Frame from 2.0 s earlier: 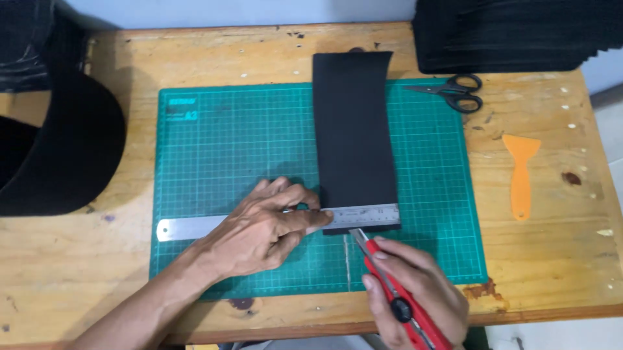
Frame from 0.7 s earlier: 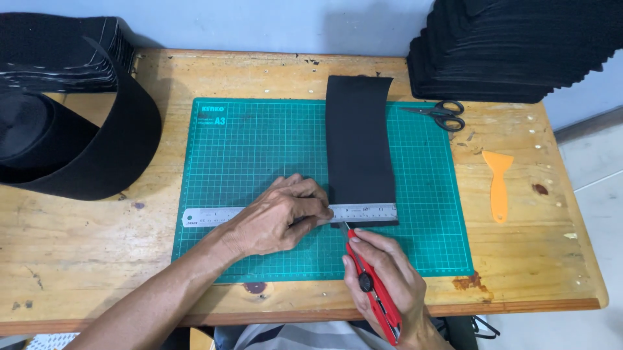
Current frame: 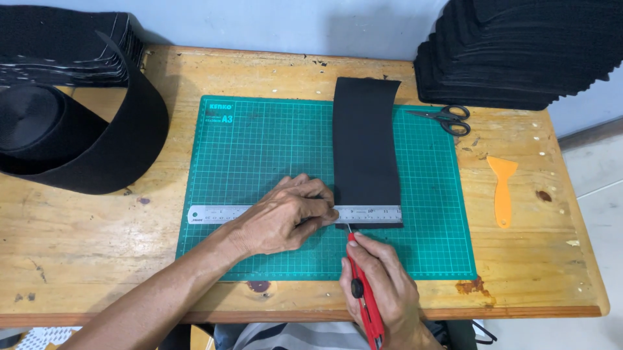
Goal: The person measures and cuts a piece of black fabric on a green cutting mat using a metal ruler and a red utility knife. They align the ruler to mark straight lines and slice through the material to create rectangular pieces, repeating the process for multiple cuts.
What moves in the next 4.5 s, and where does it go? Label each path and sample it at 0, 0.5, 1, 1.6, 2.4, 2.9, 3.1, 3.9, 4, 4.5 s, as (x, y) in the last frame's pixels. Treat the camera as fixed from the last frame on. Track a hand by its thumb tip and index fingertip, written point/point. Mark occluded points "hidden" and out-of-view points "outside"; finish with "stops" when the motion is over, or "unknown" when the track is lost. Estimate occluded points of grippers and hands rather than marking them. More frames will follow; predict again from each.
red utility knife: (364, 286) (357, 280) (358, 275) (361, 277) (361, 277) (357, 276) (355, 276) (355, 277) (356, 277) (360, 274)
left hand: (328, 220)/(333, 225) (325, 220)/(331, 223) (320, 216)/(330, 221) (322, 217)/(331, 219) (326, 217)/(334, 219) (320, 217)/(332, 220) (323, 215)/(331, 219) (318, 215)/(329, 220) (317, 215)/(328, 221) (322, 215)/(327, 220)
right hand: (342, 263)/(348, 245) (340, 257)/(344, 244) (338, 250)/(344, 238) (340, 252)/(347, 241) (341, 254)/(347, 242) (341, 250)/(345, 240) (342, 248)/(343, 240) (342, 251)/(342, 244) (341, 251)/(343, 245) (344, 246)/(346, 241)

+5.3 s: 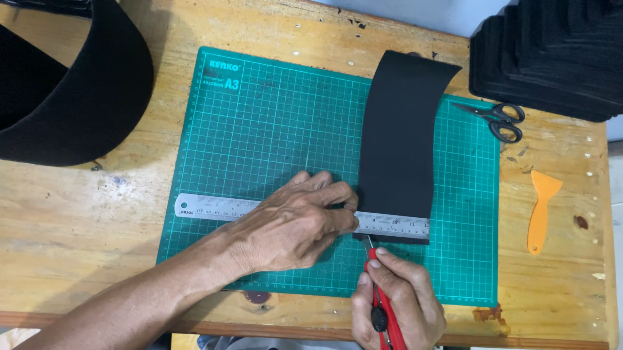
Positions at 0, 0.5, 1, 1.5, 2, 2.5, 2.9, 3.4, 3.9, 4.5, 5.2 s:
metal ruler: (303, 217) (303, 218) (304, 216) (308, 218) (312, 221) (295, 205) (261, 175) (238, 113) (259, 137) (332, 199) (351, 195)
red utility knife: (384, 304) (379, 310) (464, 319) (545, 305) (504, 241) (471, 218) stops
rectangular black fabric piece: (398, 148) (398, 148) (398, 148) (398, 148) (398, 148) (398, 148) (402, 148) (375, 152) (342, 170) (357, 185) (359, 186)
left hand: (341, 225)/(349, 234) (342, 225)/(348, 234) (344, 239)/(339, 235) (353, 237)/(347, 236) (360, 239)/(353, 236) (339, 210)/(345, 204) (309, 169)/(311, 172) (243, 109)/(266, 99) (266, 90)/(252, 42) (344, 175)/(340, 145) (352, 222)/(355, 139)
right hand: (364, 269)/(370, 263) (373, 267)/(367, 269) (439, 281)/(454, 269) (538, 249)/(542, 246) (505, 235)/(491, 201) (518, 194)/(503, 174) (442, 91)/(446, 83) (459, 214)/(438, 191) (398, 256)/(388, 230) (363, 280)/(363, 256) (389, 279)/(386, 264)

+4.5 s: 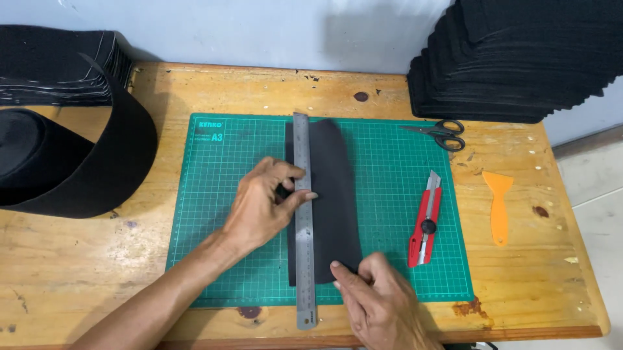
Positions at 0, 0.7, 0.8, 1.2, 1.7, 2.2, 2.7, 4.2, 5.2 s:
metal ruler: (304, 216) (320, 211) (326, 209) (332, 205) (337, 204) (341, 203) (343, 204) (374, 201) (372, 201)
rectangular black fabric piece: (324, 202) (323, 202) (322, 202) (355, 198) stops
left hand: (311, 195)/(303, 171) (324, 234)/(318, 165) (331, 232)/(325, 162) (337, 228)/(332, 157) (341, 226)/(338, 159) (341, 225)/(341, 164) (343, 240)/(345, 163) (379, 225)/(374, 168) (374, 240)/(375, 154)
right hand: (340, 284)/(332, 260) (361, 280)/(355, 266) (357, 278)/(356, 261) (356, 289)/(360, 261) (359, 281)/(361, 261) (360, 279)/(359, 265) (362, 262)/(370, 256) (379, 130)/(376, 129) (379, 163)/(381, 157)

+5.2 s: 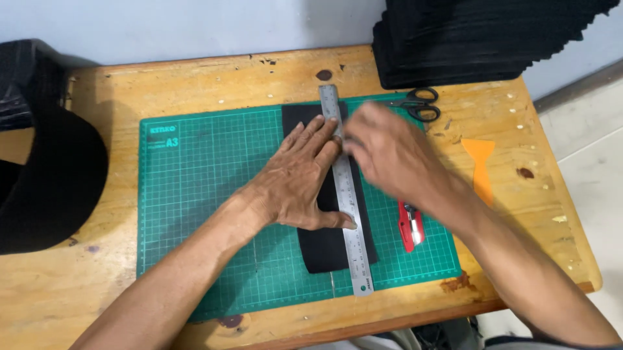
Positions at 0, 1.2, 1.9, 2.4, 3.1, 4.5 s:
left hand: (351, 228)/(342, 136) (361, 240)/(346, 137) (362, 244)/(344, 135) (358, 244)/(344, 158) (355, 236)/(343, 162) (353, 237)/(336, 164)
right hand: (345, 146)/(347, 139) (371, 249)/(374, 254) (371, 248)/(374, 252) (364, 250)/(373, 249) (365, 246)/(374, 250) (349, 103)/(343, 100)

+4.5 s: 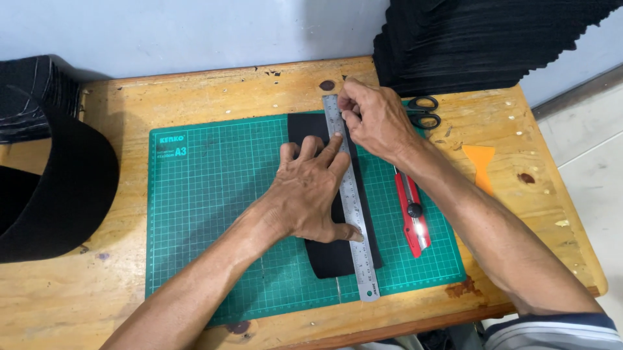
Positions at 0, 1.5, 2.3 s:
red utility knife: (411, 207) (416, 202) (442, 140)
right hand: (351, 113)/(345, 110) (442, 209)/(412, 199) (407, 139)/(421, 119)

